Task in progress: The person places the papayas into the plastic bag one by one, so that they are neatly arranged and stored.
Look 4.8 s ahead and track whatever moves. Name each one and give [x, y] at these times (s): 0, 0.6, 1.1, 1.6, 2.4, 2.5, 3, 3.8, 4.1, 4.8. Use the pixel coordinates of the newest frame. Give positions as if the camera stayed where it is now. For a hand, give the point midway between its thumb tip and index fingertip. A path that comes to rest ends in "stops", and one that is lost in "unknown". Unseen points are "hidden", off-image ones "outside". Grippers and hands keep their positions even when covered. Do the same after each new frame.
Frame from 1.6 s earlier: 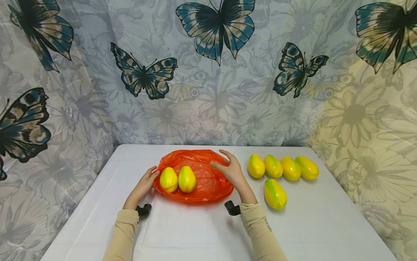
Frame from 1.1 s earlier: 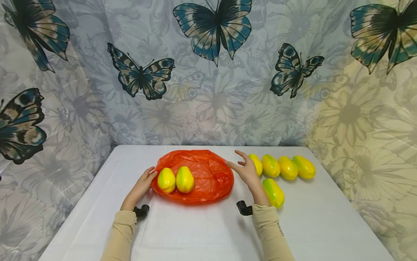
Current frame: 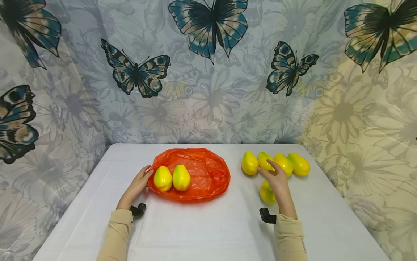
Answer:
yellow-green papaya: [268, 192] [267, 189] [267, 190] [268, 189] [263, 181] [261, 180] [253, 174] [235, 168] [227, 166] [207, 167]
right hand: [269, 164] [276, 174] [273, 176] [274, 175] [269, 168] [268, 167] [259, 161] [239, 155] [230, 152] [209, 155]

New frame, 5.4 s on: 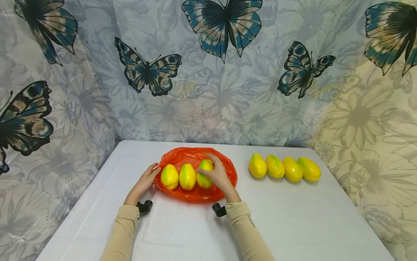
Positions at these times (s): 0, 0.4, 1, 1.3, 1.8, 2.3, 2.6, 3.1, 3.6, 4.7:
right hand: [207, 162] [205, 167] [205, 167] [207, 166] [215, 160] [229, 154] [238, 152] [254, 150] [273, 149] [303, 150]

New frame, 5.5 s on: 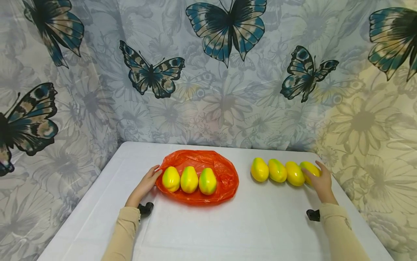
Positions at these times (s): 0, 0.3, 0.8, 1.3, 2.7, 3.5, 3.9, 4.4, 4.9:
yellow-green papaya: [311, 173] [311, 173] [311, 173] [311, 173] [315, 174] [319, 171] [315, 165] [304, 155] [284, 151]
right hand: [319, 165] [322, 167] [323, 169] [323, 169] [327, 169] [328, 166] [324, 161] [313, 151] [291, 149]

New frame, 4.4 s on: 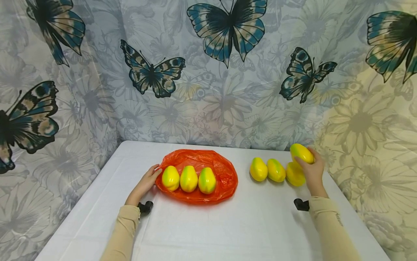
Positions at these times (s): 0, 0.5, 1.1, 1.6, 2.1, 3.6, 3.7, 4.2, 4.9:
yellow-green papaya: [302, 154] [283, 151] [264, 149] [249, 153] [237, 160] [225, 175] [224, 176] stops
right hand: [311, 151] [290, 149] [269, 147] [254, 150] [242, 158] [229, 169] [229, 170] [230, 171] [239, 164]

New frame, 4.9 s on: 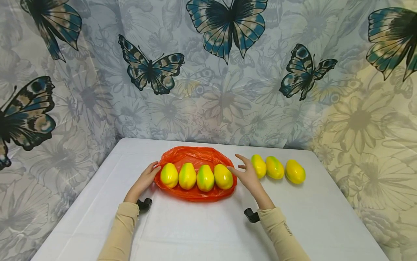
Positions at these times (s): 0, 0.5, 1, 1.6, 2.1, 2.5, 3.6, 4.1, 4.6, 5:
right hand: [238, 161] [251, 153] [268, 148] [287, 148] [299, 155] [301, 162] [300, 166] [301, 167] unknown

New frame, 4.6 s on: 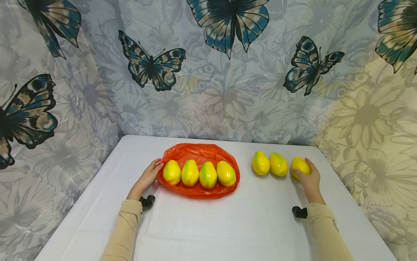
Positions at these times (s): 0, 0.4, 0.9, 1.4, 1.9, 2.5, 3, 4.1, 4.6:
yellow papaya: [300, 164] [302, 162] [295, 152] [281, 145] [264, 142] [245, 142] [230, 143] [197, 149] [189, 151]

